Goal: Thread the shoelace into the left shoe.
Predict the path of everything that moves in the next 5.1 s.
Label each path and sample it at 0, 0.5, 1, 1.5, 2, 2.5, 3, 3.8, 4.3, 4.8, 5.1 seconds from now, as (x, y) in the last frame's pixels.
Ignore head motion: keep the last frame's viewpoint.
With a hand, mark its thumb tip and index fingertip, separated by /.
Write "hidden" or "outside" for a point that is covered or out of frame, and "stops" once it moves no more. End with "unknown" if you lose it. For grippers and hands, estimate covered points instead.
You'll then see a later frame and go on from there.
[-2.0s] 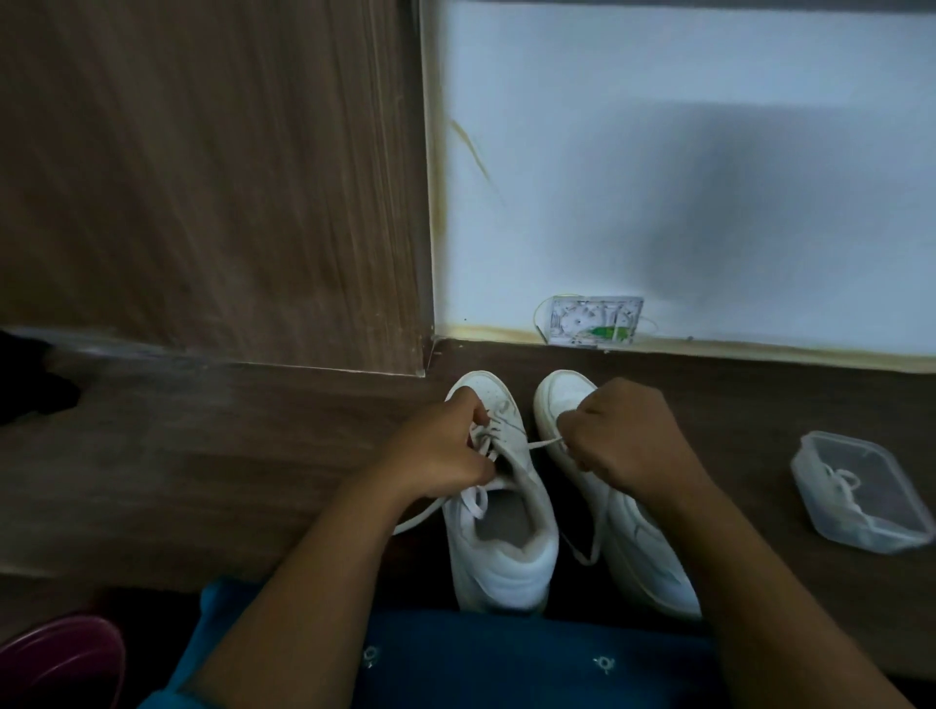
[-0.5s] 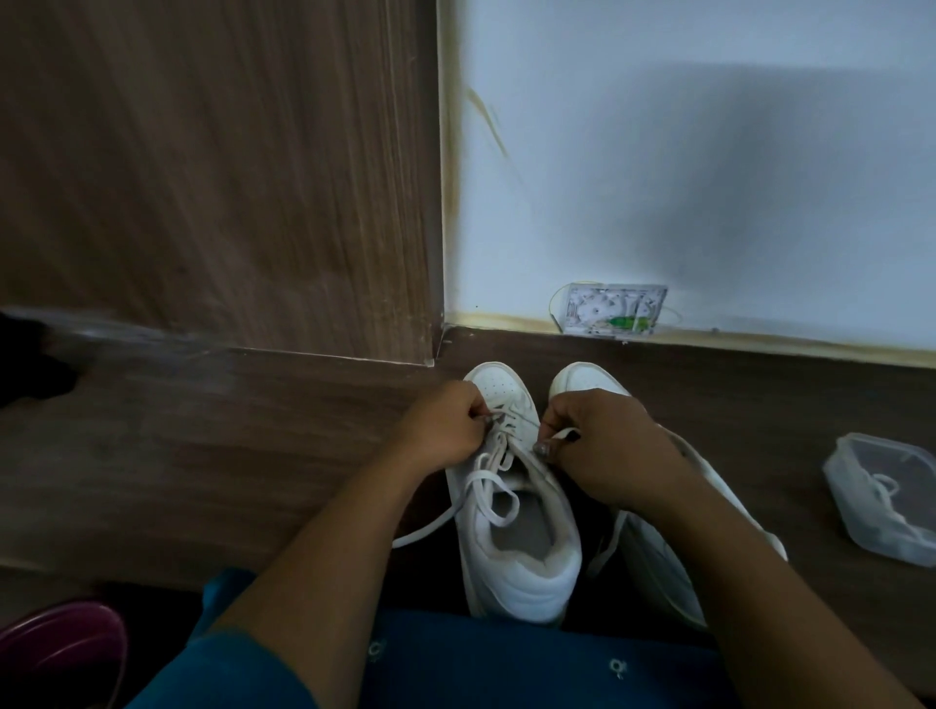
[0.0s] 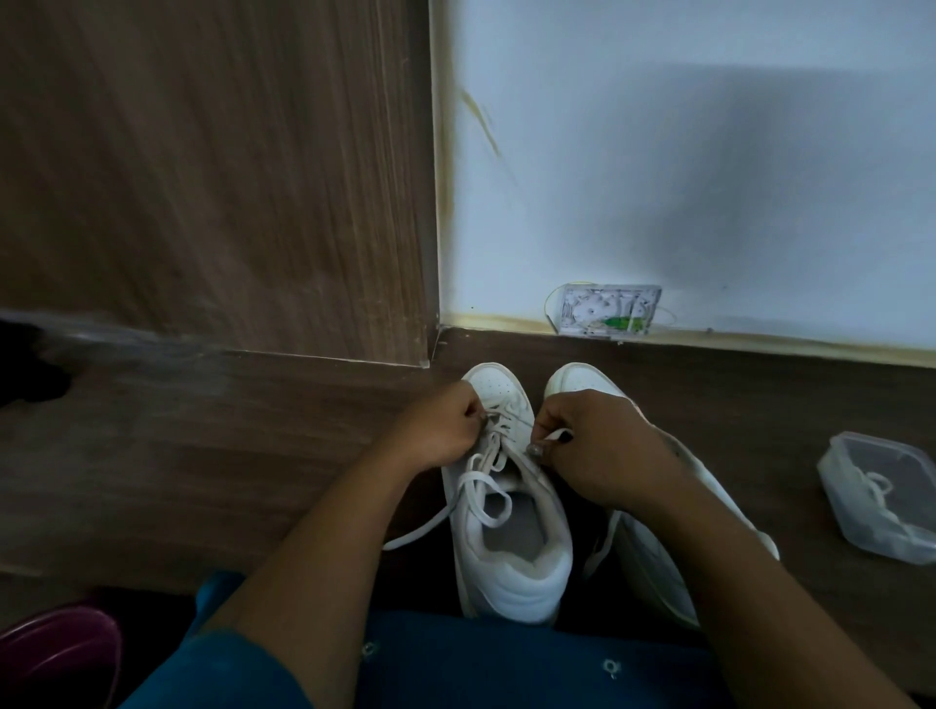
left hand: (484, 409)/(483, 428) (485, 415)/(486, 426) (482, 414)/(484, 425) (482, 414)/(484, 423) (482, 416)/(484, 427) (474, 428)/(487, 424) (494, 425)/(484, 447) (495, 429)/(495, 456) (493, 432)/(497, 451) (477, 417)/(484, 435) (473, 424)/(482, 438)
right hand: (523, 440)/(533, 448) (512, 419)/(493, 420) (513, 426)/(498, 420) (504, 425)/(499, 414) (505, 421)/(503, 413) (519, 414)/(504, 412) (525, 453)/(532, 454) (528, 439)/(541, 454) (533, 435)/(546, 442) (519, 420)/(497, 415) (519, 418)/(513, 423)

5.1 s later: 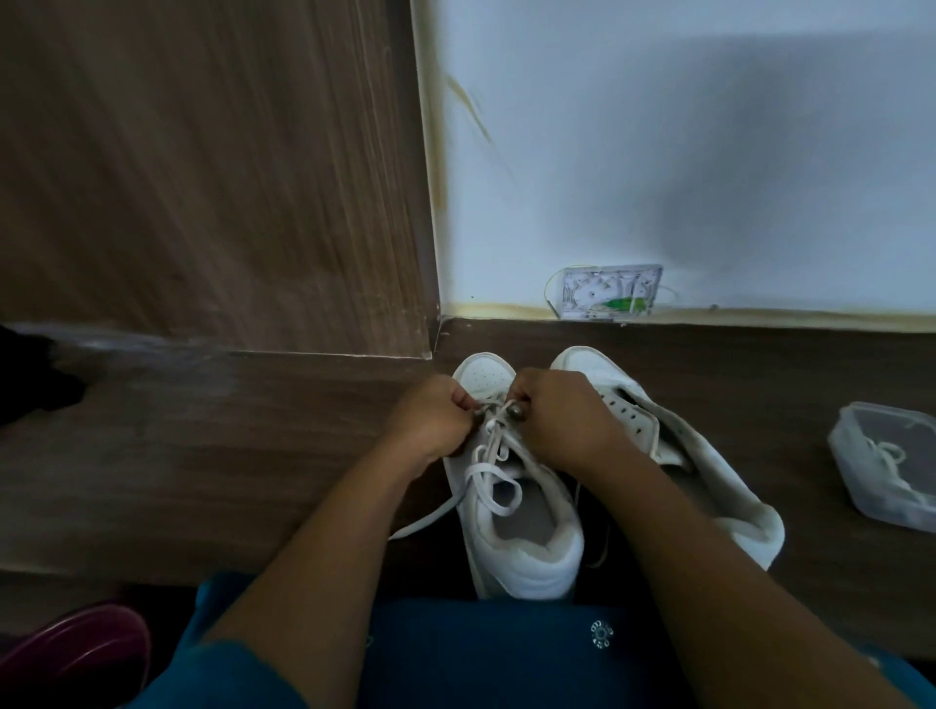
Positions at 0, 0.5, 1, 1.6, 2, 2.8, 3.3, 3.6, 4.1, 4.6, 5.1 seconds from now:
white left sneaker: (513, 484) (515, 484) (515, 487) (514, 490) (512, 488) (505, 487) (481, 481) stops
white shoelace: (491, 446) (491, 446) (492, 451) (496, 453) (490, 451) (482, 450) (475, 439) (471, 440) stops
left hand: (475, 412)/(484, 425) (474, 417)/(488, 426) (484, 436)/(493, 437) (484, 406)/(498, 400) (484, 419)/(490, 426) (472, 418)/(483, 422) (482, 398)/(484, 409) (467, 409)/(475, 408) (478, 428)/(486, 409) (463, 419)/(472, 392) (469, 408)/(482, 407)
right hand: (519, 403)/(513, 408) (526, 408)/(512, 412) (519, 443)/(508, 436) (520, 442)/(513, 434) (518, 444)/(517, 441) (515, 441)/(539, 446) (504, 435)/(524, 446) (508, 433)/(521, 439) (484, 448)/(500, 432) (495, 442)/(515, 439) (540, 461)/(559, 469)

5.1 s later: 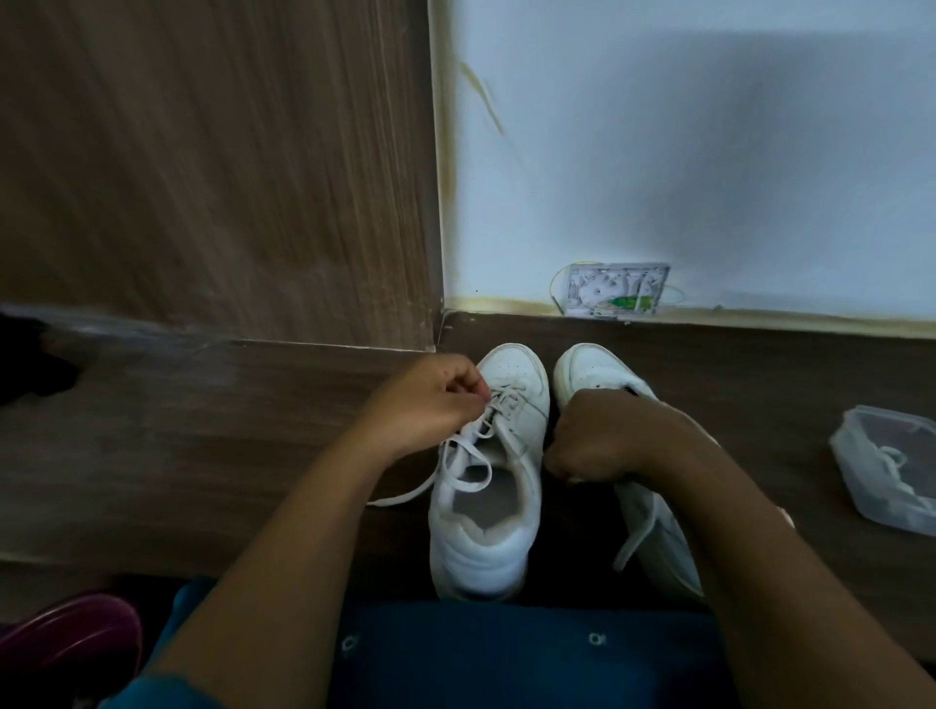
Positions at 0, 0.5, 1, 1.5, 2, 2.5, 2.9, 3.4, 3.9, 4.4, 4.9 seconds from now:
white left sneaker: (488, 477) (488, 475) (491, 477) (497, 476) stops
white shoelace: (474, 436) (484, 429) (491, 423) (511, 414) (503, 407) (501, 409) (505, 411) (499, 423) (486, 428) (487, 403) (525, 309)
left hand: (477, 402)/(492, 402) (489, 406)/(491, 404) (479, 426)/(489, 398) (477, 426)/(507, 396) (497, 431)/(507, 391) (484, 459)/(504, 434) (500, 452)/(508, 442) (512, 447)/(501, 420) (493, 478)/(488, 430) (470, 368)/(472, 370) (515, 209)/(563, 189)
right hand: (549, 457)/(568, 466) (522, 402)/(508, 388) (497, 421)/(511, 388) (527, 409)/(530, 379) (506, 411)/(525, 386) (508, 415)/(527, 394) (503, 433)/(511, 427) (549, 426)/(539, 428) (545, 431)/(565, 445) (535, 335)/(582, 365) (571, 194)/(555, 192)

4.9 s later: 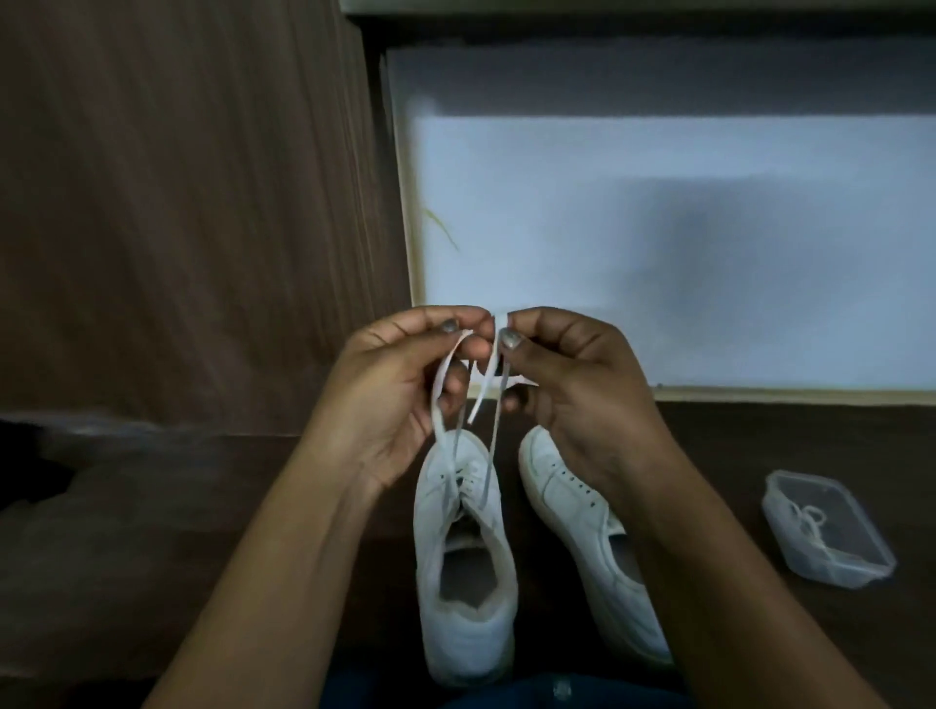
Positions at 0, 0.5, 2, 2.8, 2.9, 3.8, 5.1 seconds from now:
white shoelace: (468, 417) (473, 390) (464, 489) (457, 498) (457, 498) (460, 488) (460, 490)
left hand: (458, 341)/(490, 329) (475, 212)/(496, 230) (474, 437)/(466, 424) (467, 409)/(459, 420) (460, 415)/(450, 419) (440, 516)/(463, 483) (461, 419)/(463, 440)
right hand: (497, 332)/(481, 337) (518, 232)/(512, 200) (474, 434)/(469, 427) (467, 450)/(470, 443) (449, 456)/(469, 442) (473, 498)/(460, 476) (486, 427)/(483, 452)

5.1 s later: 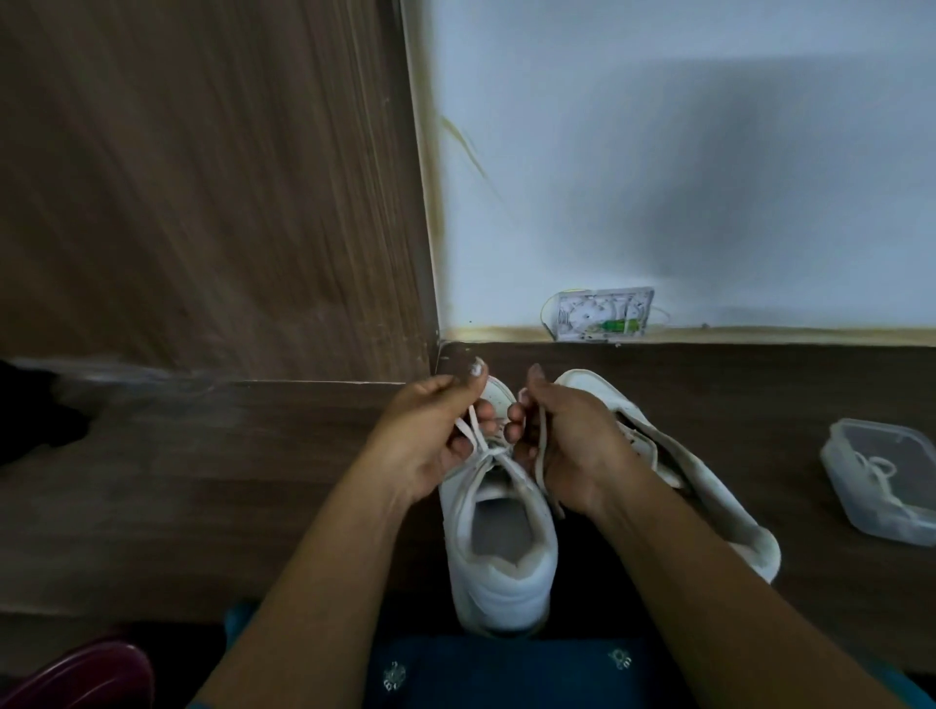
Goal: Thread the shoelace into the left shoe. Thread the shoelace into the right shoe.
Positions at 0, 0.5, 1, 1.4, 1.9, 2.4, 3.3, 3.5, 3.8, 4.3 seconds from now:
white right sneaker: (673, 471) (673, 471) (673, 471) (673, 471) (673, 471) (673, 471) (673, 471) (673, 471) (673, 471) (667, 536)
white shoelace: (877, 475) (877, 475) (877, 475) (877, 475) (877, 475) (877, 475) (877, 475) (877, 475) (845, 449) (883, 483)
left hand: (487, 365)/(490, 388) (497, 423)/(511, 398) (499, 442)/(485, 424) (484, 414)/(477, 414) (420, 459)/(435, 462) (426, 451)/(431, 459) (826, 490)/(821, 450) (840, 510)/(814, 467) (807, 452)/(792, 436) (623, 478)/(590, 427)
right hand: (515, 375)/(513, 401) (496, 419)/(476, 396) (497, 409)/(500, 408) (499, 435)/(489, 406) (533, 427)/(537, 437) (556, 453)/(552, 459) (865, 453)/(870, 449) (871, 509)/(878, 478) (845, 432)/(828, 423) (623, 401)/(594, 376)

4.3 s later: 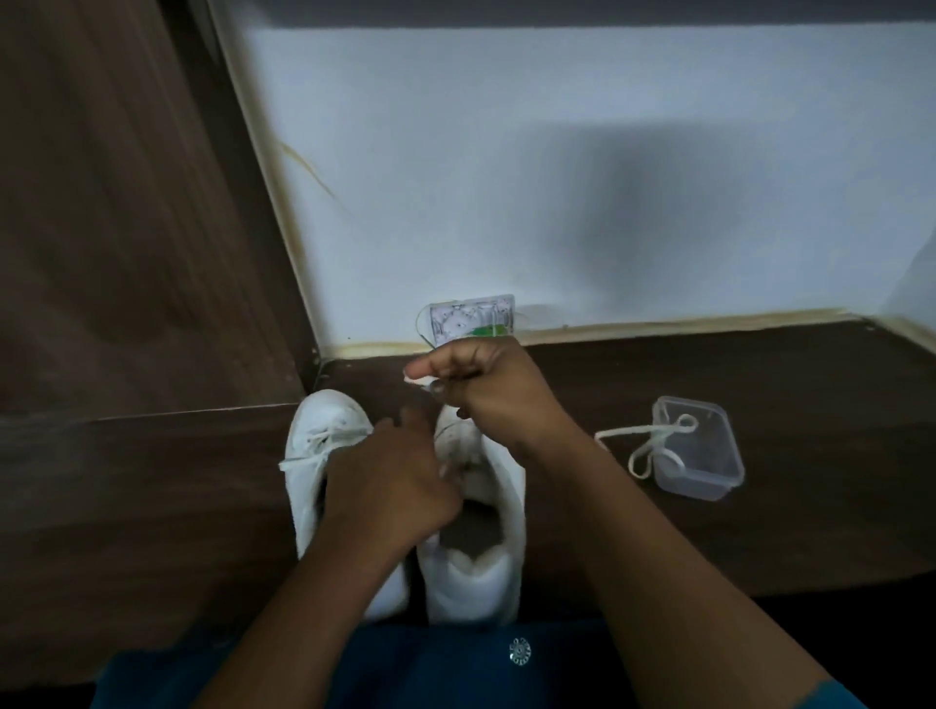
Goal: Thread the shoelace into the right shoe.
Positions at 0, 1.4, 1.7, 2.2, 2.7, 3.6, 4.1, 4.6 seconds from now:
white shoelace: (636, 439) (526, 463) (536, 469) (534, 469) (599, 456) (534, 465) stops
left hand: (452, 466)/(425, 423) (471, 403)/(478, 402) (475, 420)/(488, 415) (473, 425)/(483, 418) (482, 429)/(486, 419) (485, 429)/(498, 426) (468, 415)/(482, 412) (479, 422)/(474, 423)
right hand: (440, 395)/(414, 374) (469, 428)/(491, 438) (489, 424)/(507, 431) (507, 431)/(508, 440) (480, 421)/(491, 413) (505, 421)/(503, 426) (491, 425)/(500, 432) (497, 420)/(502, 428)

